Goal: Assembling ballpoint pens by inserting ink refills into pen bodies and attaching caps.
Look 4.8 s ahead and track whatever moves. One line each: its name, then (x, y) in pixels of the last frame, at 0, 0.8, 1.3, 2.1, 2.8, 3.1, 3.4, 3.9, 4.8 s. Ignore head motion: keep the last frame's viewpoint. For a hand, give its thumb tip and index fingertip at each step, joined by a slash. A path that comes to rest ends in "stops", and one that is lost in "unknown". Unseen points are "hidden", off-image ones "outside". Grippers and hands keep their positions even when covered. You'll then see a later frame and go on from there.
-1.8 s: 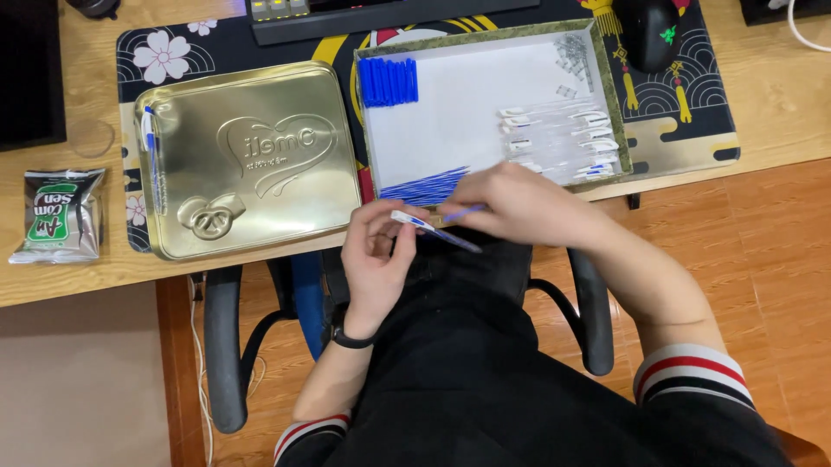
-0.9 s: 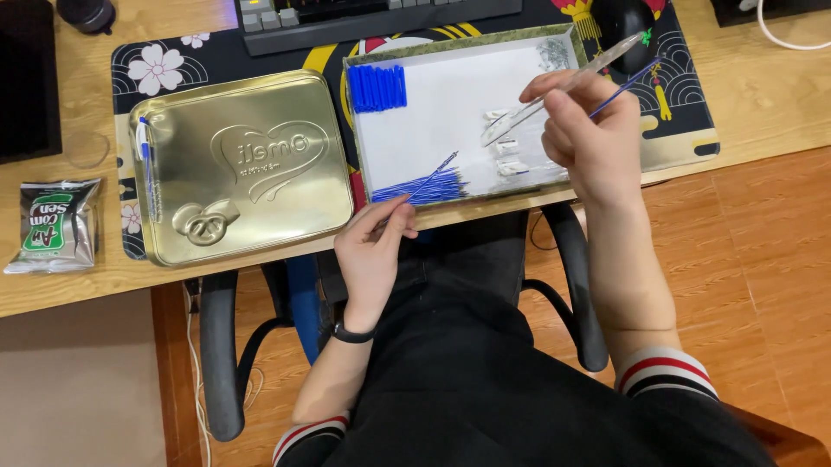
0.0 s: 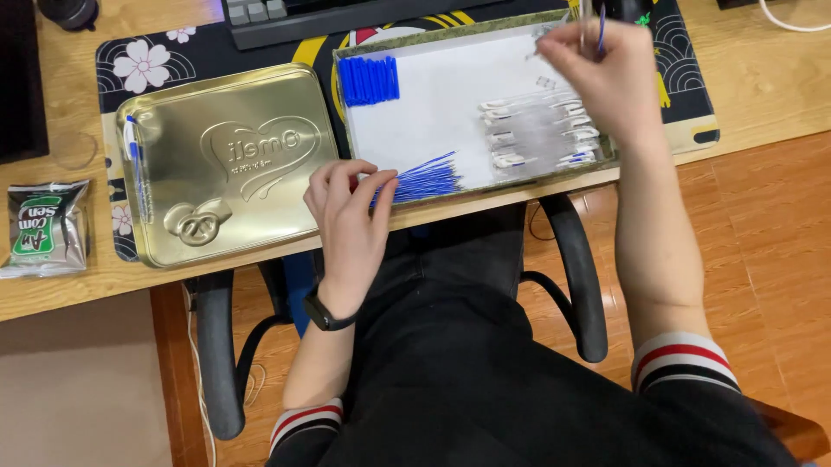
blue ink refill: (601, 29) (579, 16) (570, 101) (601, 86) (549, 142) (541, 137) (556, 134) (550, 133) (472, 207)
clear pen barrel with white clip: (139, 170) (139, 170) (139, 170) (139, 170) (139, 170) (139, 170) (148, 172) (169, 145) (402, 184)
blue pen cap: (130, 118) (130, 118) (130, 118) (130, 118) (130, 118) (130, 118) (136, 139) (167, 100) (366, 141)
left hand: (393, 182)/(395, 176) (424, 187)/(408, 160) (427, 207)/(409, 179) (306, 172)/(287, 143) (184, 179)/(152, 170) (167, 177)/(138, 164) (157, 187)/(147, 183) (175, 167)/(161, 145) (407, 182)/(401, 158)
right hand: (536, 49)/(538, 50) (561, 38)/(607, 39) (562, 135)/(564, 129) (580, 108)/(570, 114) (533, 155)/(515, 154) (520, 157)/(500, 163) (534, 136)/(513, 144) (521, 127)/(499, 139) (434, 192)/(419, 178)

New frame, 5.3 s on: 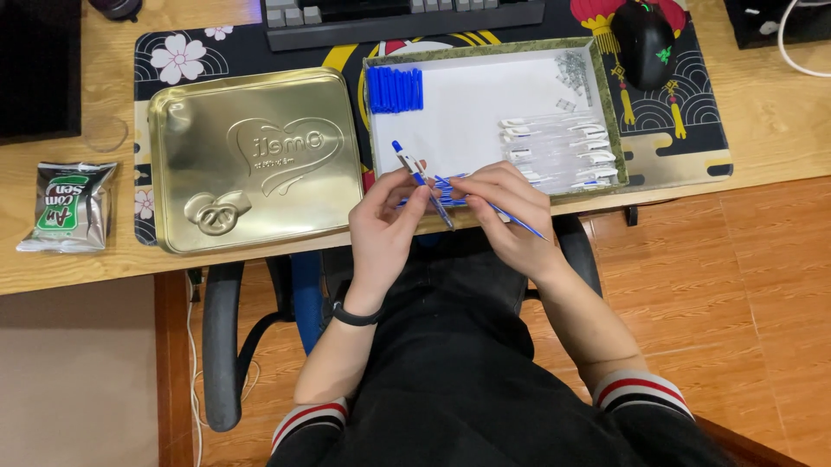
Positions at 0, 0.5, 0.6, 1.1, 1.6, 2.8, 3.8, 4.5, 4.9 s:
blue ink refill: (506, 214) (505, 196) (512, 191) (543, 186) (549, 190) (385, 81) (449, 121) (524, 118) (571, 52)
clear pen barrel with white clip: (426, 188) (444, 194) (456, 202) (454, 195) (468, 230) (466, 240) (444, 240) (451, 148) (522, 62)
blue pen cap: (396, 147) (442, 179) (459, 200) (454, 185) (495, 208) (399, 90) hidden hidden hidden
left hand: (428, 191)/(425, 169) (448, 206)/(442, 183) (454, 212)/(447, 191) (460, 214)/(451, 193) (471, 244)/(467, 225) (461, 253)/(470, 239) (444, 238)/(448, 218) (393, 175)/(391, 156) (404, 183)/(405, 172)
right hand: (463, 195)/(450, 183) (467, 189)/(451, 190) (476, 189)/(457, 196) (519, 173)/(477, 186) (493, 202)/(488, 202) (391, 91)/(387, 83) (433, 126)/(419, 142) (467, 151)/(463, 135) (524, 56)/(517, 61)

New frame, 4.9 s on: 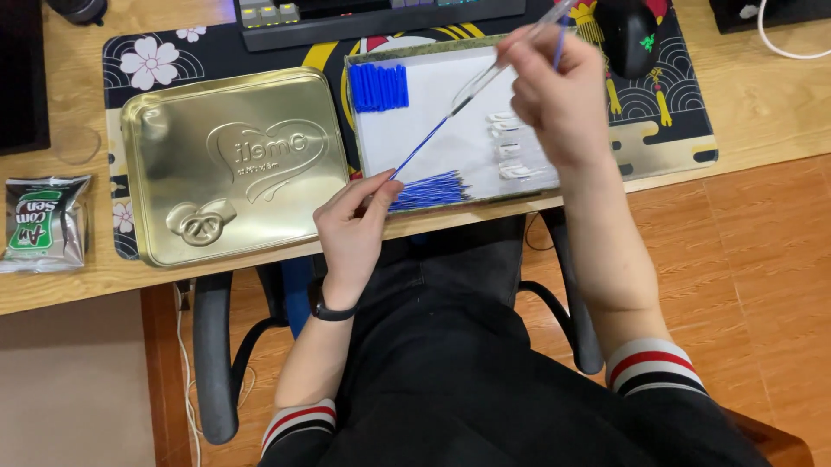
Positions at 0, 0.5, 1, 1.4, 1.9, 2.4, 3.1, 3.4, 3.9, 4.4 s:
blue ink refill: (560, 45) (512, 87) (610, 22) (584, 35) (579, 61) (553, 110) (418, 165) hidden hidden hidden
clear pen barrel with white clip: (510, 57) (503, 86) hidden hidden hidden hidden hidden hidden hidden hidden
blue ink refill: (423, 143) (426, 137) (413, 171) hidden hidden hidden hidden hidden hidden hidden
left hand: (395, 184)/(395, 174) (394, 179)/(394, 172) (383, 174)/(387, 171) (431, 189)/(421, 167) (431, 194)/(421, 174) (428, 196)/(419, 171) (425, 200)/(415, 170) (425, 203)/(415, 173) (419, 215)/(415, 190) (403, 237)/(406, 226)
right hand: (512, 51)/(504, 56) (470, 94)/(461, 98) (582, 23)/(595, 31) (580, 41)/(584, 41) (575, 81)/(573, 50) (548, 138)/(552, 131) (421, 168)/(418, 158) (417, 179)/(419, 176) (474, 137)/(475, 125) (525, 140)/(527, 134)

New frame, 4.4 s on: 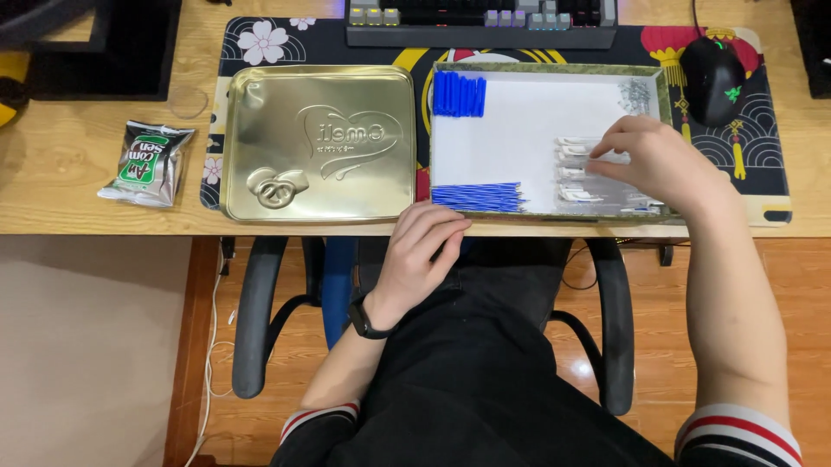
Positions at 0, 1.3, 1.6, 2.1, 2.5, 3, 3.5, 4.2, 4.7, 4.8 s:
clear pen barrel with white clip: hidden (437, 239) (445, 236) (483, 260) (485, 261) (476, 253) (469, 249) (467, 243) (462, 241) (461, 238)
small metal spring: hidden hidden hidden hidden hidden (515, 233) (492, 239) hidden hidden hidden
left hand: (462, 233)/(467, 224) (445, 236)/(442, 229) (454, 243)/(453, 237) (489, 269)/(493, 258) (490, 271)/(494, 260) (481, 259)/(496, 239) (473, 253)/(484, 237) (473, 250)/(478, 235) (468, 248)/(474, 229) (467, 243)/(476, 223)
right hand: (591, 168)/(594, 163) (537, 196)/(523, 184) (637, 94)/(632, 97) (630, 125)/(635, 128) (638, 121)/(641, 123) (517, 238)/(512, 231) (498, 245)/(490, 242) (480, 193)/(487, 184) (491, 174)/(484, 169) (497, 170)/(484, 144)

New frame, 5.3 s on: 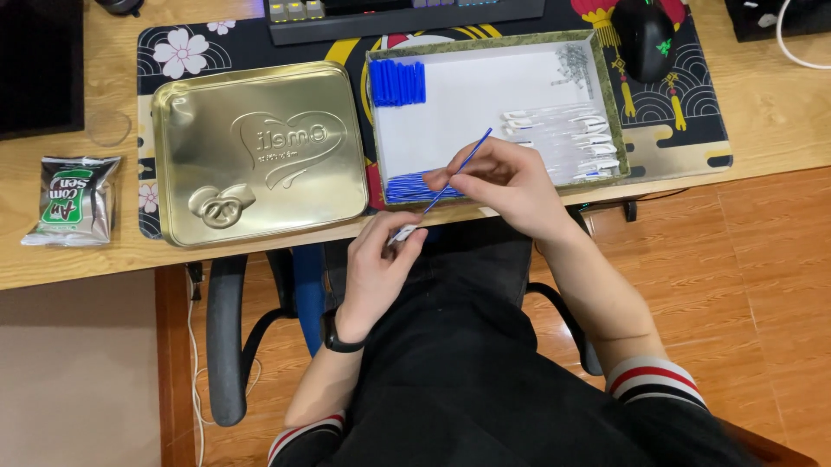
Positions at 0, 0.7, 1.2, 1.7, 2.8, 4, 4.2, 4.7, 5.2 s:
clear pen barrel with white clip: (401, 235) (390, 235) (385, 230) (386, 230) (389, 231) (405, 233) (398, 230) (405, 238) (395, 235)
blue ink refill: (457, 171) (445, 186) (408, 211) hidden hidden hidden hidden hidden hidden
blue pen cap: hidden hidden hidden (422, 83) (429, 89) (425, 203) (436, 212) (441, 212) (419, 212)
left hand: (421, 229)/(420, 217) (409, 221)/(409, 219) (401, 220)/(388, 198) (405, 222)/(388, 195) (407, 223)/(392, 195) (417, 227)/(422, 213) (412, 225)/(413, 210) (427, 232)/(428, 220) (411, 225)/(414, 214)
right hand: (444, 184)/(440, 168) (435, 199)/(430, 192) (426, 171)/(407, 142) (455, 114)/(425, 84) (455, 101)/(449, 99) (423, 199)/(405, 186) (428, 218)/(411, 205) (422, 231)/(414, 225) (423, 216)/(412, 196)

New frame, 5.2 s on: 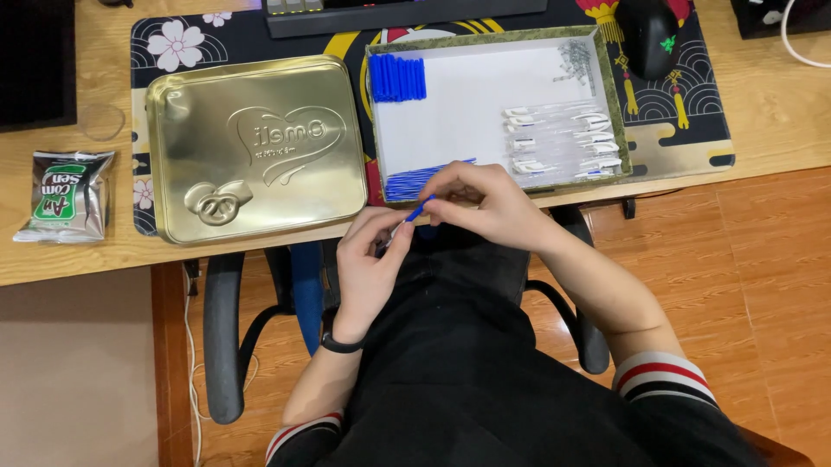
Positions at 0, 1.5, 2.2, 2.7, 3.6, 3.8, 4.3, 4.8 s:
clear pen barrel with white clip: (395, 233) (407, 239) (408, 238) (406, 238) (417, 237) (417, 235) (415, 228) (414, 223)
blue pen cap: (419, 210) (435, 218) (435, 218) (429, 218) hidden hidden (354, 213) (357, 225)
left hand: (411, 223)/(414, 212) (428, 229)/(429, 216) (429, 231)/(428, 217) (425, 231)/(426, 218) (432, 236)/(432, 219) (430, 235)/(429, 215) (352, 217)/(367, 209) (418, 228)/(408, 215)
right hand: (423, 215)/(412, 194) (437, 219)/(433, 209) (440, 221)/(431, 212) (433, 220)/(443, 207) (428, 231)/(434, 236) (435, 231)/(426, 233) (443, 241)/(431, 223) (463, 224)/(450, 211)

